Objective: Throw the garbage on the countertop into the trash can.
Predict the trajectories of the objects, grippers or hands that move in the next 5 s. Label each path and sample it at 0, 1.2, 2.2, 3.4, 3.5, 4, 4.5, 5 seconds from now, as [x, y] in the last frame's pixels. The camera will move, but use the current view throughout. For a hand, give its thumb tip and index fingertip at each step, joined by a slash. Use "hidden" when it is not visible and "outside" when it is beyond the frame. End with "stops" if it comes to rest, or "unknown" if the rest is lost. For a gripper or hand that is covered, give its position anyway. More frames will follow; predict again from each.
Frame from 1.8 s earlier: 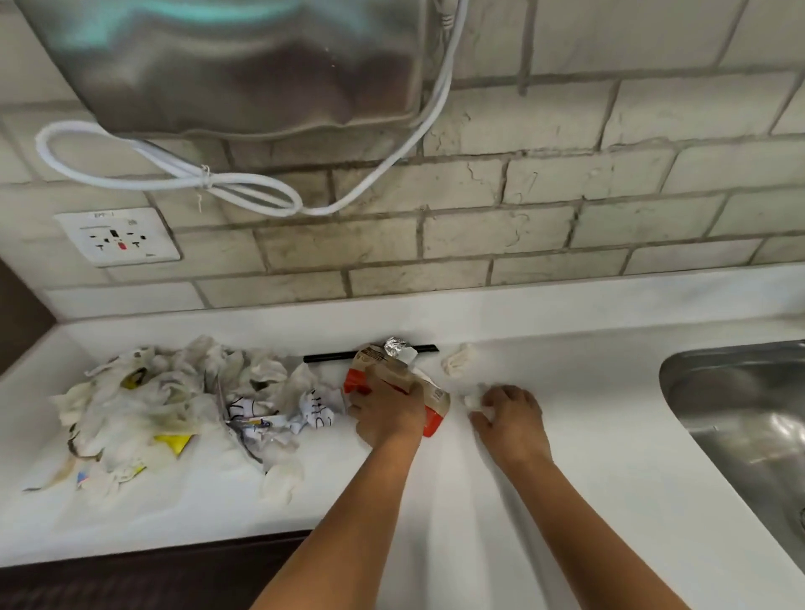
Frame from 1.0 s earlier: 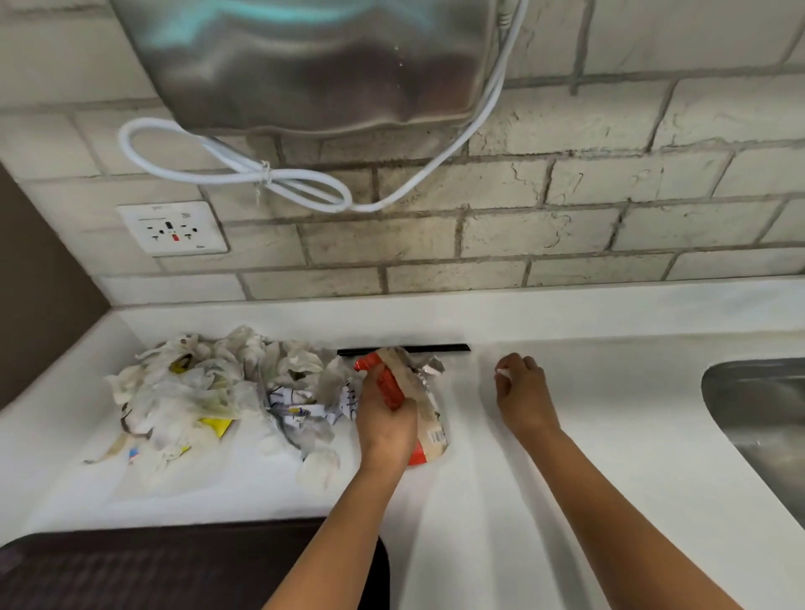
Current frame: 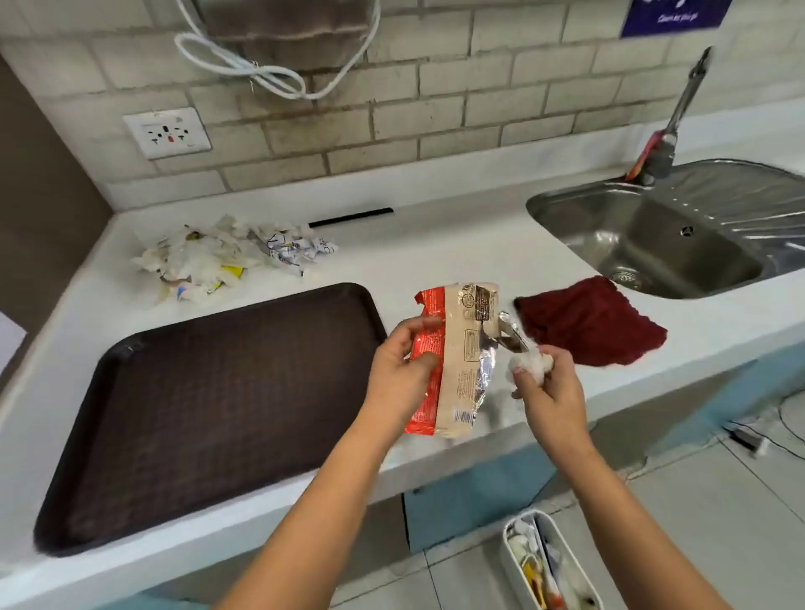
red and beige snack wrapper: [454, 358] [569, 589] [555, 571] [563, 587] stops
small wad of white tissue: [531, 365] [598, 603] [572, 589] [577, 606] stops
left hand: [432, 363]/[445, 324] [561, 592]/[561, 561] [554, 593]/[555, 574] [585, 448]/[595, 423] [524, 397]/[536, 371] [346, 317]/[354, 295] [290, 266]/[286, 255] [277, 252]/[260, 252]
right hand: [515, 367]/[526, 351] [600, 609]/[601, 594] [553, 596]/[561, 581] [576, 459]/[571, 429] [540, 407]/[536, 378] [435, 320]/[427, 301] [399, 259]/[391, 252] [379, 231]/[367, 221]

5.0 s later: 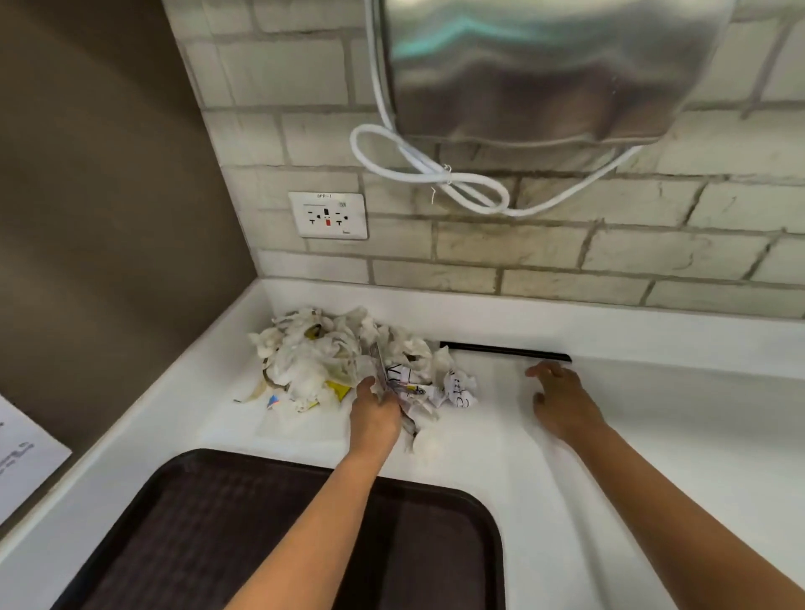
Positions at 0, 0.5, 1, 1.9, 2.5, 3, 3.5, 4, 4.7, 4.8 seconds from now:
white Presto snack wrapper: [384, 377] [370, 382] [389, 380] outside outside outside outside outside outside outside
black straw: [506, 351] [524, 373] [549, 400] outside outside outside outside outside outside outside
left hand: [392, 392]/[374, 377] [368, 403]/[358, 377] [380, 416]/[376, 392] outside outside outside outside outside outside outside
right hand: [542, 393]/[528, 368] [536, 373]/[528, 363] [580, 450]/[563, 438] outside outside outside outside outside outside outside

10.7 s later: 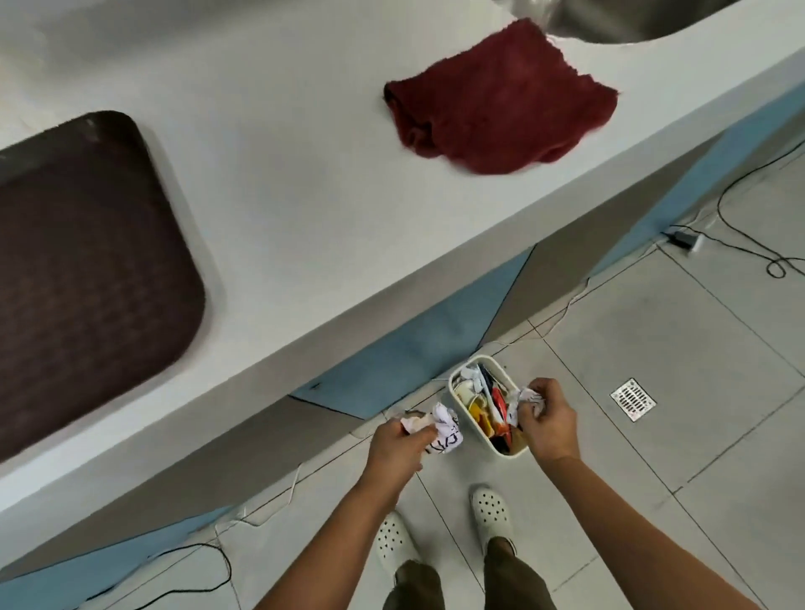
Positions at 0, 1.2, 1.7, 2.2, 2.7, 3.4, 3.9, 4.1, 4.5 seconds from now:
crumpled paper with black writing: [436, 429] [488, 399] [483, 402] stops
crumpled paper with black writing: [526, 402] [508, 417] [516, 426] stops
left hand: [439, 428]/[440, 421] [488, 407]/[486, 403] [487, 416]/[487, 402] [494, 398]/[498, 387] [518, 334]/[538, 308] outside outside outside outside
right hand: [527, 402]/[525, 393] [505, 428]/[515, 405] [510, 426]/[518, 405] [524, 420]/[516, 407] [533, 325]/[516, 291] [63, 201]/[45, 187] [27, 86]/[0, 89] [50, 71]/[11, 85] [64, 104]/[19, 107]

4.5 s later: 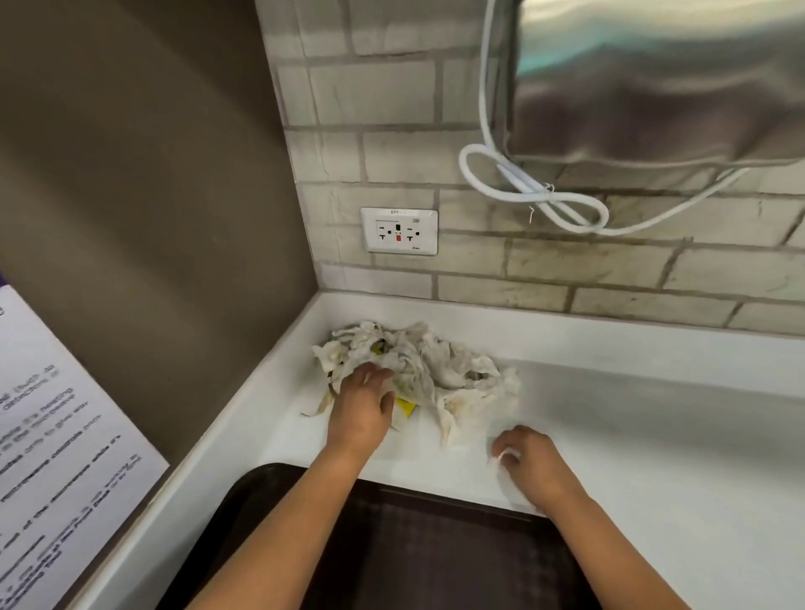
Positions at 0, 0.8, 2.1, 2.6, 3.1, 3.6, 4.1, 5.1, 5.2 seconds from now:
large crumpled white tissue: [385, 369] [394, 380] [467, 404] outside hidden outside outside outside outside
small white tissue scrap: [506, 454] [459, 416] [592, 527] outside hidden outside outside hidden hidden
left hand: [389, 389]/[390, 366] [364, 362]/[357, 351] [455, 409]/[459, 381] outside unknown
right hand: [510, 456]/[491, 460] [454, 416]/[456, 406] [608, 515]/[593, 503] outside unknown

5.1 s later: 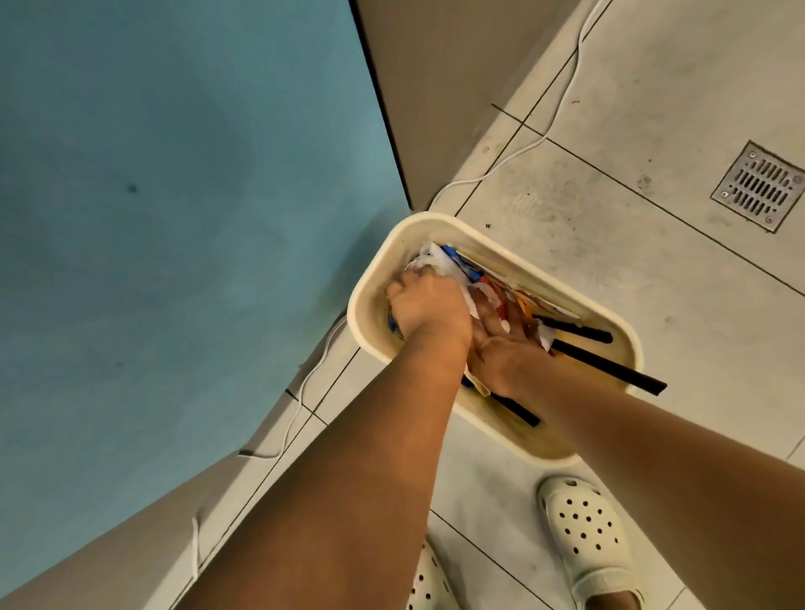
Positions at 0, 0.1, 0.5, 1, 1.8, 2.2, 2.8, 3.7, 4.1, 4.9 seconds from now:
large crumpled white tissue: [445, 277] [444, 286] [442, 310] [442, 310] [442, 310] [442, 310] hidden hidden hidden hidden
left hand: [440, 293]/[427, 269] [438, 299]/[431, 274] [426, 353]/[423, 314] unknown
right hand: [466, 350]/[456, 303] [469, 359]/[451, 307] [502, 410]/[481, 353] outside/[597, 516] unknown

